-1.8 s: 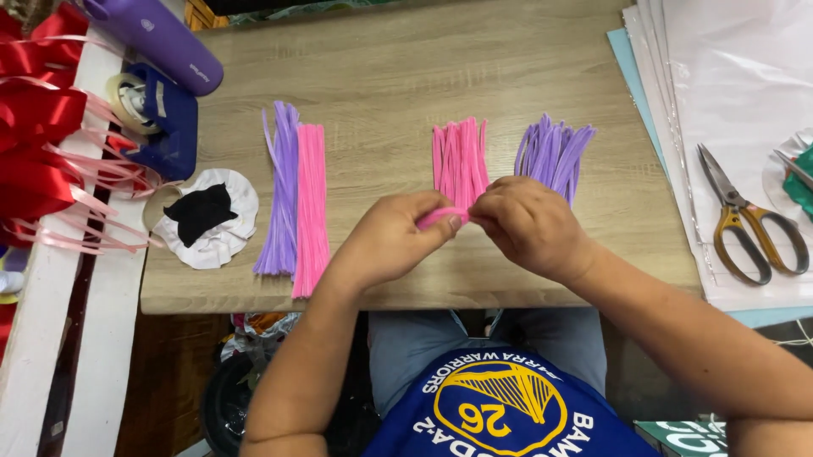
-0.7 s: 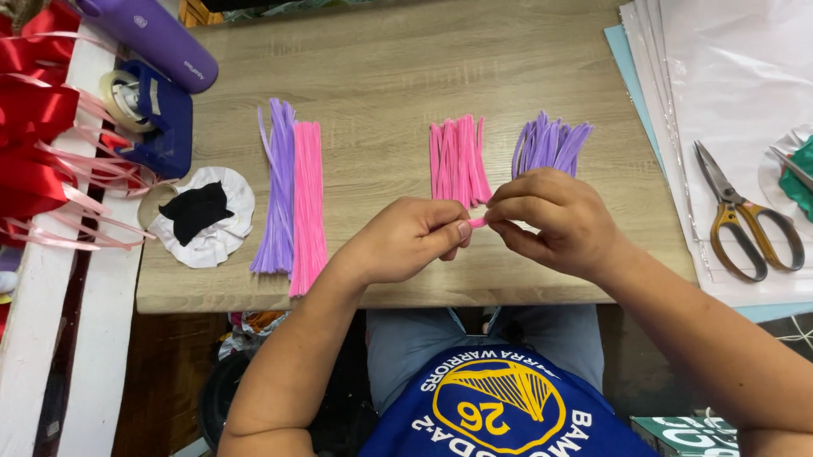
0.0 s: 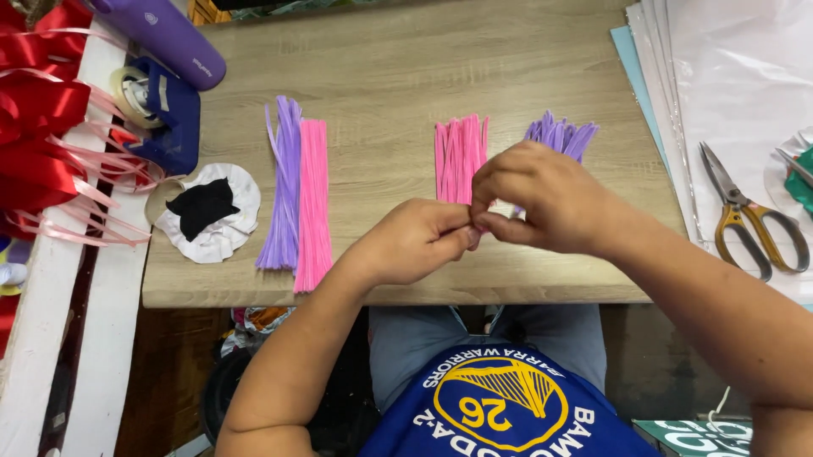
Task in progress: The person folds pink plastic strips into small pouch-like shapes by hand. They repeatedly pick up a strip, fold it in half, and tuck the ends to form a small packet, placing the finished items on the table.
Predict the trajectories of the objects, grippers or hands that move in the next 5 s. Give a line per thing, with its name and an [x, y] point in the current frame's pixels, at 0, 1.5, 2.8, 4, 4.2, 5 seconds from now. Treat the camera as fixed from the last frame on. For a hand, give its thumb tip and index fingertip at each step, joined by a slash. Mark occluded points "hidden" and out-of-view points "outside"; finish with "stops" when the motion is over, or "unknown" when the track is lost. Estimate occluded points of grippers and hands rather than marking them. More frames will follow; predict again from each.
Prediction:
pink pipe-cleaner petal: [474, 228] [473, 217] [485, 232] [491, 225] [484, 229] [483, 226]
left hand: [473, 231]/[468, 248] [467, 220]/[470, 234] [475, 241]/[465, 244] [480, 230]/[469, 229] stops
right hand: [475, 217]/[481, 208] [479, 219]/[475, 208] [489, 234]/[491, 234] [493, 228]/[499, 242] [488, 232]/[496, 227] [497, 221]/[492, 249]

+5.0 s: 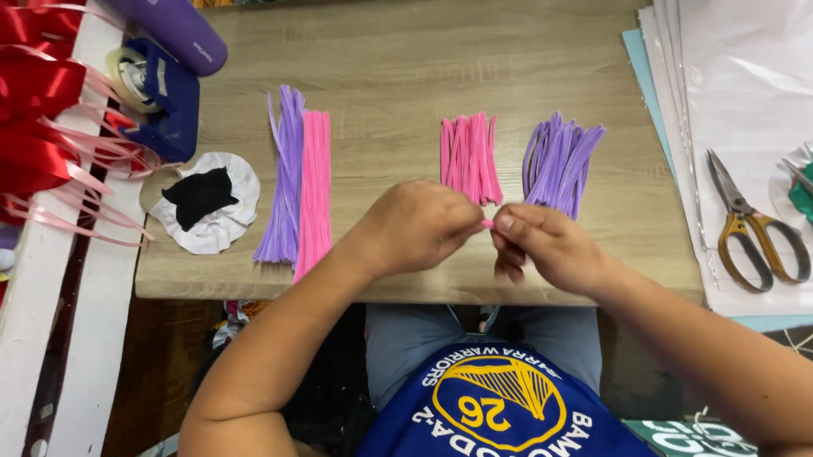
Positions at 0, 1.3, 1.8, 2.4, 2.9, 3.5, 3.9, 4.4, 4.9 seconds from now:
pink pipe-cleaner petal: [486, 225] [467, 204] [473, 211] [479, 205] [486, 201] [485, 198] [485, 201] [485, 220] [485, 223]
left hand: [476, 230]/[467, 224] [484, 210]/[509, 189] [495, 216]/[520, 192] [460, 181]/[475, 150] [474, 219]/[482, 185] [480, 205]/[473, 197] [473, 202]/[471, 176] [468, 221]/[475, 211] [464, 223]/[471, 222]
right hand: [501, 219]/[495, 248] [481, 220]/[473, 231] [484, 220]/[480, 237] [490, 220]/[479, 233] [498, 217]/[487, 232] [495, 209]/[485, 225] [496, 214]/[492, 234] [505, 225]/[502, 245] [505, 229]/[503, 252]

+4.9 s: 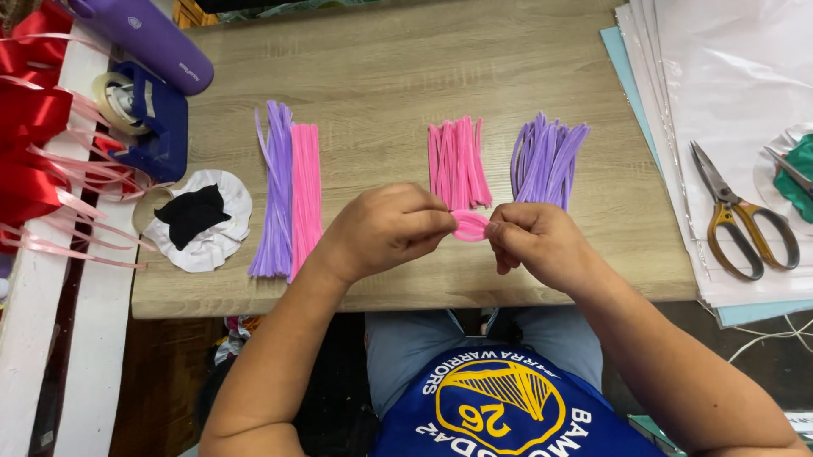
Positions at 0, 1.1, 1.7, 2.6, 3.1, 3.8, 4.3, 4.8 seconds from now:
left hand: [447, 227]/[453, 226] [452, 232]/[462, 217] [468, 222]/[465, 210] [473, 234]/[472, 228] [470, 229]/[465, 226] [460, 230]/[456, 226] [461, 225]/[460, 218] [456, 230]/[459, 220]
right hand: [489, 231]/[488, 253] [495, 234]/[493, 258] [488, 221]/[482, 218] [477, 232]/[476, 236] [478, 227]/[477, 232] [471, 230]/[471, 229] [470, 227]/[466, 224] [465, 227]/[459, 230]

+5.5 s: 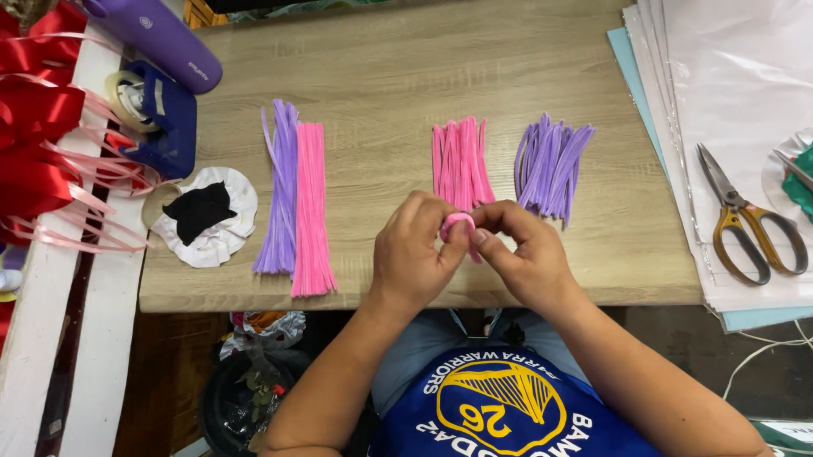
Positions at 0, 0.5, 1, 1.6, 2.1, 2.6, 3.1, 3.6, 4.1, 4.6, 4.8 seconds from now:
pink pipe-cleaner petal: [457, 225] [457, 228] [451, 231] [475, 241] [474, 238] [476, 238] [474, 233] [468, 223] [472, 209] [468, 207] [488, 156]
left hand: [461, 222]/[455, 221] [464, 220]/[485, 189] [487, 235]/[518, 196] [340, 160]/[378, 112] [459, 241]/[464, 226] [458, 234]/[464, 229] [459, 229]/[462, 221] [463, 228]/[477, 207] [458, 221]/[466, 216] [475, 223]/[475, 226] [450, 210]/[452, 201]
right hand: [474, 233]/[468, 224] [467, 238]/[461, 255] [465, 239]/[460, 263] [487, 250]/[489, 271] [493, 248]/[492, 268] [493, 248]/[492, 270] [491, 242]/[486, 259] [478, 233]/[471, 251] [487, 226]/[477, 235] [480, 225]/[469, 238] [497, 182]/[499, 191]

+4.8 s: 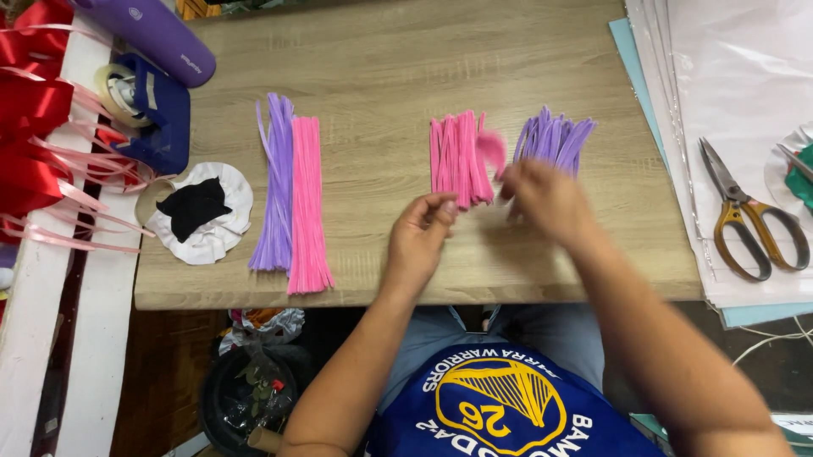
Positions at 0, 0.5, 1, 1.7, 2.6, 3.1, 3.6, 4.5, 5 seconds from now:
pink pipe-cleaner petal: [492, 150] [497, 113] [494, 99] [494, 91] stops
pink pipe cleaner: hidden hidden hidden hidden [451, 151] [461, 155] [476, 169] [497, 199] [480, 220]
pink pipe cleaner: hidden hidden hidden hidden hidden [399, 155] [396, 176] [405, 176] [434, 164]
left hand: [452, 205]/[454, 196] [452, 194]/[437, 175] [466, 179]/[439, 134] [445, 173]/[431, 167] [420, 165]/[417, 164] [419, 174]/[418, 170] [428, 189]/[427, 178] [448, 195]/[441, 187] [472, 189]/[466, 175]
right hand: [501, 177]/[502, 186] [538, 100]/[537, 102] [518, 98]/[519, 93] [466, 152]/[466, 144] [482, 120]/[474, 119] [510, 129]/[496, 122] [535, 145]/[506, 145] [530, 145]/[536, 121] [477, 193]/[480, 178]

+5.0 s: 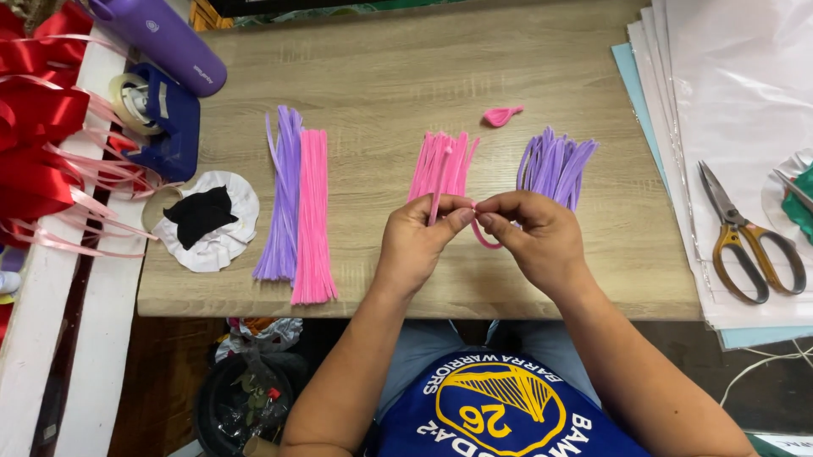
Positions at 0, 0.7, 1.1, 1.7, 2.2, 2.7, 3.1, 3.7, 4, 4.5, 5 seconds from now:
pink pipe cleaner: [484, 241] [475, 210] [469, 204] [464, 202] [435, 199] [389, 201] [460, 254] [442, 259] hidden hidden hidden
pink pipe cleaner: [440, 185] [423, 173] [408, 173] [404, 180] [370, 180] [372, 159] [458, 188] [520, 183] [510, 193] [498, 199] [487, 231]
left hand: [476, 210]/[471, 197] [453, 194]/[453, 189] [441, 190]/[441, 190] [437, 197]/[436, 197] [400, 195]/[399, 194] [377, 179]/[375, 181] [459, 219]/[461, 214] [447, 219]/[449, 214] [445, 202]/[448, 203] [441, 211]/[445, 202] [477, 199]/[477, 185]
right hand: [482, 215]/[485, 200] [485, 226]/[485, 198] [478, 223]/[486, 197] [484, 212]/[487, 206] [482, 217]/[495, 188] [486, 221]/[481, 208] [477, 205]/[469, 190] [569, 164]/[565, 163] [549, 178]/[544, 173] [547, 179]/[545, 163] [489, 206]/[495, 191]

